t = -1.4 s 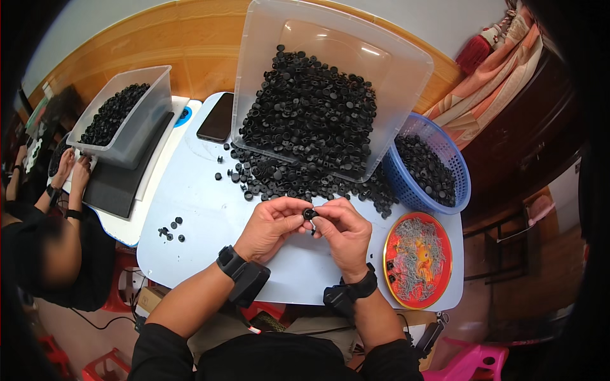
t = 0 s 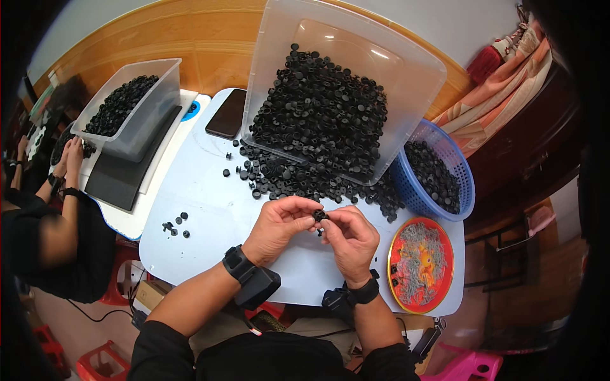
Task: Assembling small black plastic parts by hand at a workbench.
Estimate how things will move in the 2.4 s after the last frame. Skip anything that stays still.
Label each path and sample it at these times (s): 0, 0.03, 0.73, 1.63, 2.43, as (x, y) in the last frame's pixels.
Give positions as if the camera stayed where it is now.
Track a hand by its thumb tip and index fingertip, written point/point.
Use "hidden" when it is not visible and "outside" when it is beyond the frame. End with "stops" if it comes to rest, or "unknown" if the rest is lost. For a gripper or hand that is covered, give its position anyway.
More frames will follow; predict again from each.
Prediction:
small round black plastic part: (319, 216) (320, 216) (317, 217) (313, 218) (376, 201)
left hand: (313, 220)/(319, 207) (313, 220)/(319, 207) (310, 222)/(319, 211) (307, 222)/(314, 211) (299, 201)/(296, 185)
right hand: (326, 223)/(328, 215) (325, 224)/(328, 215) (323, 224)/(324, 218) (316, 221)/(318, 220) (375, 211)/(376, 199)

